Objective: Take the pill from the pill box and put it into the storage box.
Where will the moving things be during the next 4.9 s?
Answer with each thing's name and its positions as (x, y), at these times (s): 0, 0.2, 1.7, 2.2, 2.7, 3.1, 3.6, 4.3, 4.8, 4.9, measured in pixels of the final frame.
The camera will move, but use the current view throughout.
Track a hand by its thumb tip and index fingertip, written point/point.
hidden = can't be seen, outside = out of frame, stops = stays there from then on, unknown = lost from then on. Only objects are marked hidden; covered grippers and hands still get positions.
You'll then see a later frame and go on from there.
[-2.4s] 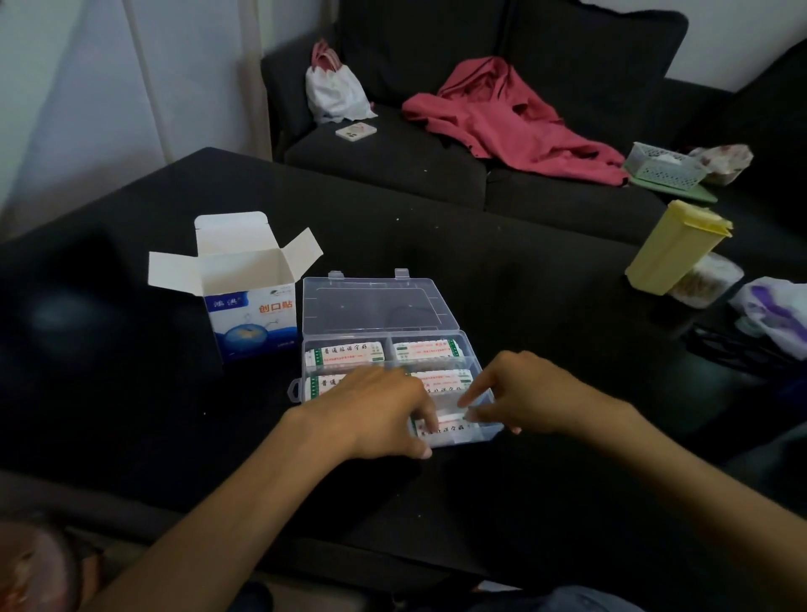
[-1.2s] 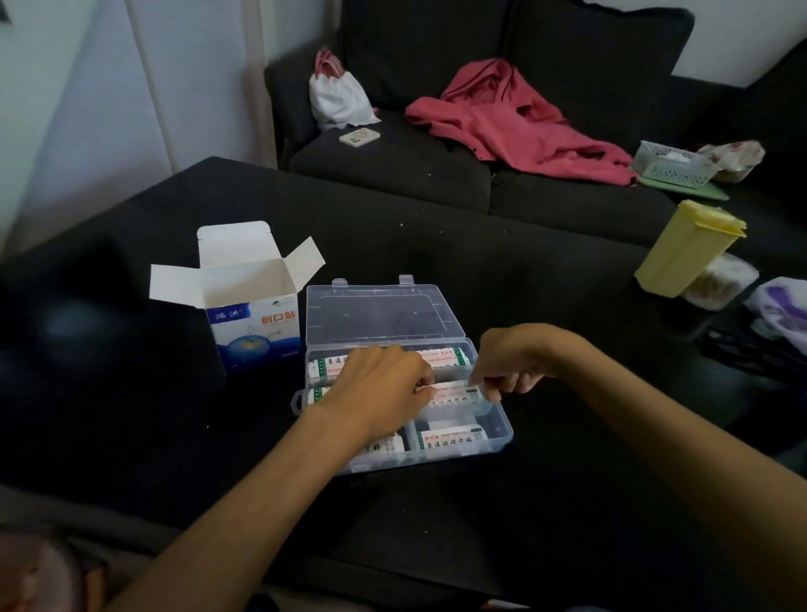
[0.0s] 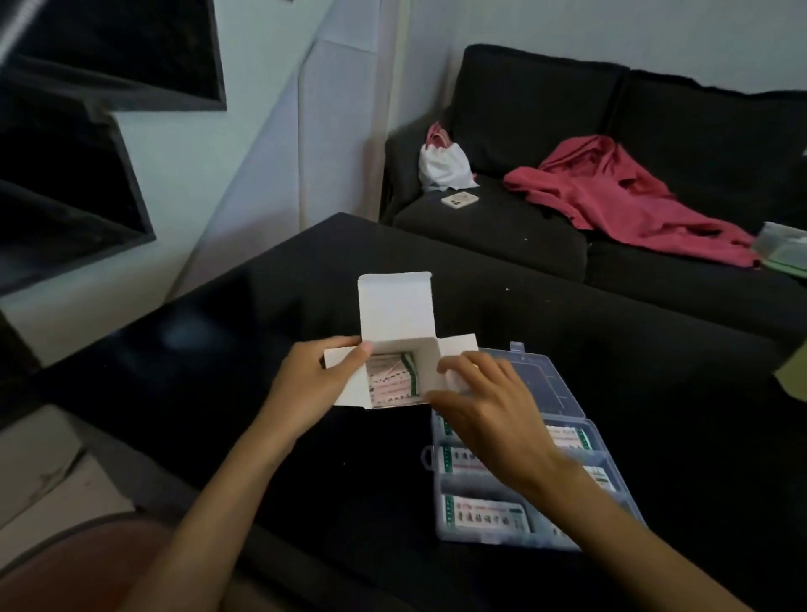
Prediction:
bunch of white and green wrapped bandages: hidden hidden (392, 341) (439, 322) (554, 394) (578, 405) (570, 409) (574, 405) (617, 461) (607, 482)
left hand: (367, 347)/(371, 339) (376, 340)/(380, 331) (345, 343)/(328, 307) (349, 292)/(336, 271) (548, 390)/(564, 384) (577, 407)/(592, 392) (560, 405)/(568, 389) (575, 394)/(579, 386) (585, 447)/(584, 426) (584, 485)/(580, 462)
right hand: (439, 431)/(428, 405) (440, 426)/(432, 405) (394, 345)/(389, 328) (443, 319)/(430, 317) (559, 386)/(546, 380) (581, 405)/(573, 396) (590, 412)/(573, 395) (586, 406)/(575, 393) (620, 457)/(605, 435) (617, 480)/(600, 458)

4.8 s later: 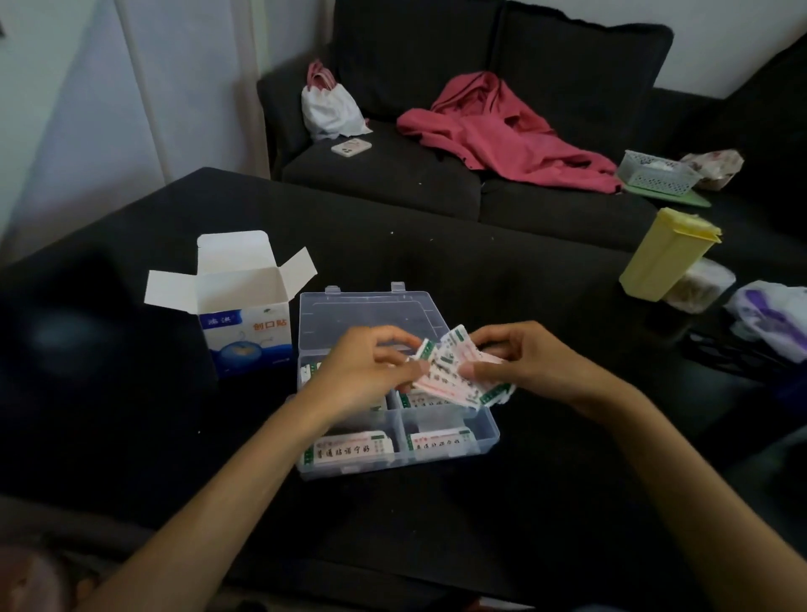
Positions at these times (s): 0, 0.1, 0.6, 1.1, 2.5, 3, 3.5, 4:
bunch of white and green wrapped bandages: (459, 372) (454, 394) (445, 419) (451, 422) (452, 383) (455, 383) (449, 380) (448, 367)
left hand: (430, 366)/(431, 346) (434, 401)/(431, 381) (419, 417)/(428, 411) (422, 418)/(435, 413) (432, 379)/(425, 367) (441, 383)/(437, 374) (432, 371)/(429, 361) (430, 341)/(433, 344)
right hand: (461, 369)/(450, 351) (462, 389)/(448, 374) (449, 424)/(439, 403) (452, 422)/(443, 409) (466, 391)/(459, 376) (463, 373)/(453, 364) (489, 325)/(478, 336) (456, 361)/(466, 359)

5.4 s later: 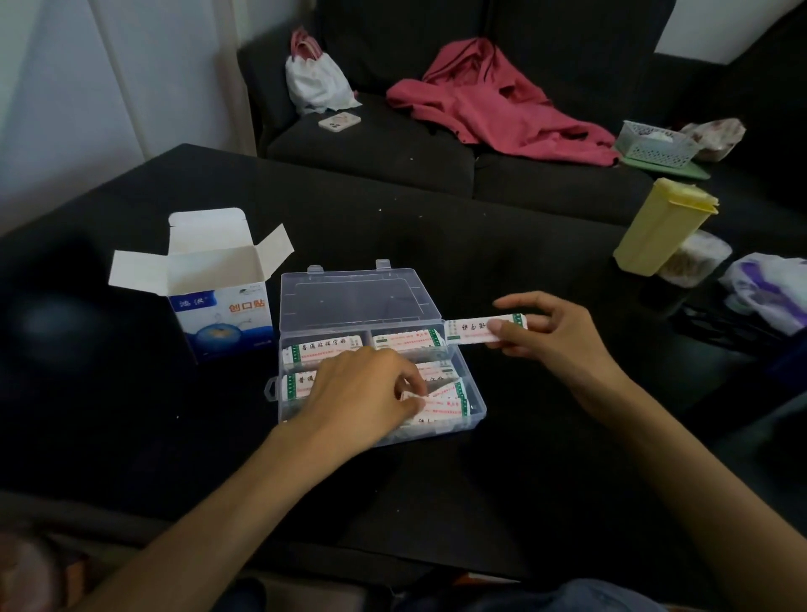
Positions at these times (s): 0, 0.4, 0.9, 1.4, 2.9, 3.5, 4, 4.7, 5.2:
blue and white cardboard bandage box: (218, 290) (218, 290) (218, 290) (218, 290) (218, 290) (247, 296) (240, 295) (246, 293) (241, 284)
bunch of white and green wrapped bandages: (439, 404) (436, 410) (426, 410) (419, 414) (416, 408) stops
bunch of white and green wrapped bandages: hidden hidden hidden hidden hidden hidden hidden (239, 308) (242, 283)
left hand: (429, 397)/(429, 383) (425, 401)/(424, 401) (417, 390)/(422, 379) (426, 436)/(412, 392) (177, 276)/(131, 239) (211, 274)/(209, 291) (202, 270)/(204, 278) (199, 263)/(206, 272) (195, 273)/(199, 263)
right hand: (490, 322)/(495, 297) (483, 335)/(483, 323) (480, 357)/(481, 352) (430, 396)/(430, 382) (250, 289)/(238, 247) (277, 333)/(278, 320) (240, 329)/(220, 313) (238, 306)/(233, 287) (250, 281)/(259, 280)

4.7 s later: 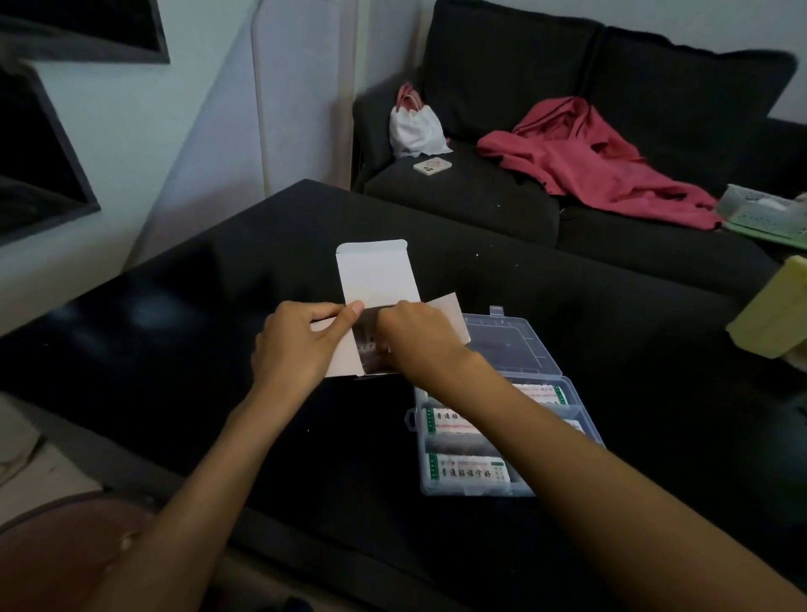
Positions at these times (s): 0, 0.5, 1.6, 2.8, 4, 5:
bunch of white and green wrapped bandages: (371, 338) (391, 319) (581, 395) (563, 368) (606, 413) (586, 470)
left hand: (357, 298)/(354, 304) (358, 307)/(351, 296) (544, 382)/(552, 378) (514, 363)/(518, 343) (554, 406)/(551, 405) (558, 483)/(561, 434)
right hand: (372, 337)/(366, 319) (397, 319)/(403, 318) (563, 390)/(553, 372) (567, 466)/(555, 454) (584, 395)/(582, 400) (563, 466)/(559, 454)

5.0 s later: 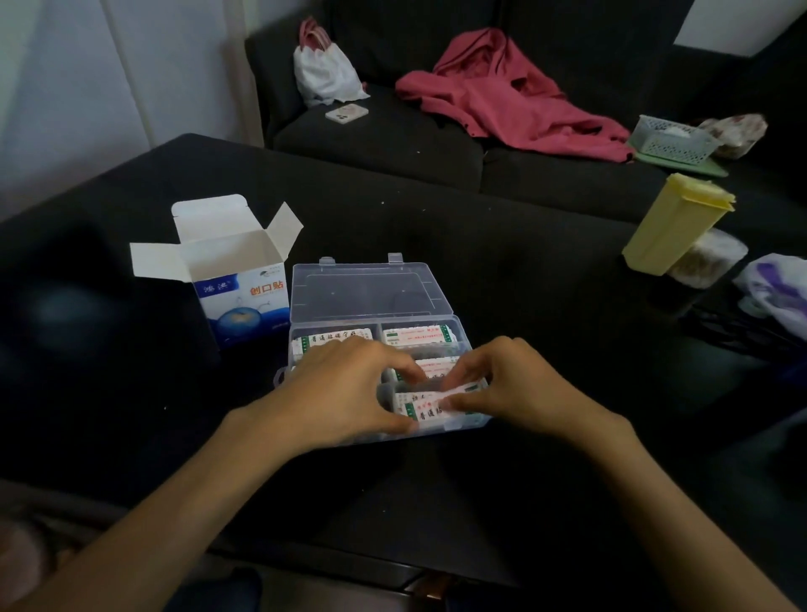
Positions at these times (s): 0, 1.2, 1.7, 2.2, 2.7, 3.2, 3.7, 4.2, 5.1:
left hand: (424, 420)/(433, 371) (444, 418)/(431, 380) (445, 417)/(434, 378) (442, 418)/(444, 378) (244, 245)/(245, 243) (189, 264)/(175, 264) (194, 277)/(199, 269) (189, 265)/(201, 282) (168, 275)/(172, 254)
right hand: (438, 403)/(434, 391) (458, 400)/(474, 384) (458, 399)/(451, 384) (455, 401)/(465, 391) (379, 314)/(380, 297) (256, 307)/(259, 292) (237, 320)/(232, 306) (222, 314)/(222, 304) (220, 261)/(226, 260)

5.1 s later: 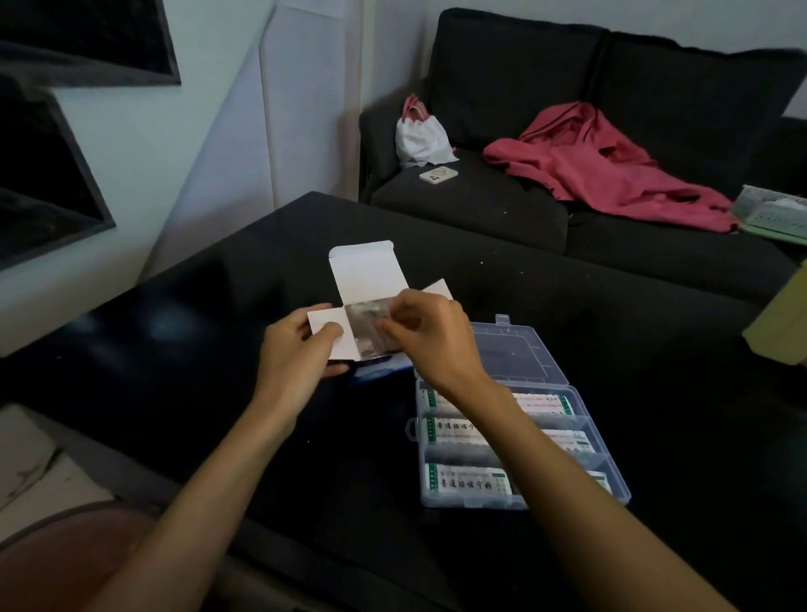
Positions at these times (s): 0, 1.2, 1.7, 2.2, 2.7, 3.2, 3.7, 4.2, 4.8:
blue and white cardboard bandage box: (380, 322) (409, 338) stops
bunch of white and green wrapped bandages: (381, 326) (528, 367) (515, 367) (460, 348) (445, 352) (469, 362) (494, 373) (490, 364) (423, 313)
single white and green wrapped bandage: hidden hidden hidden (601, 392) (557, 402) (571, 406) stops
left hand: (333, 325)/(335, 306) (526, 368)/(539, 369) (527, 370)/(524, 353) (464, 346)/(469, 347) (446, 346)/(458, 342) (479, 368)/(484, 365) (491, 367)/(501, 369) (502, 371)/(502, 364) (425, 317)/(440, 305)
right hand: (377, 317)/(380, 317) (532, 349)/(521, 345) (527, 367)/(522, 366) (581, 387)/(560, 369) (537, 391)/(528, 386) (530, 337)/(525, 348) (506, 369)/(507, 375) (520, 353)/(510, 360) (524, 372)/(512, 353)

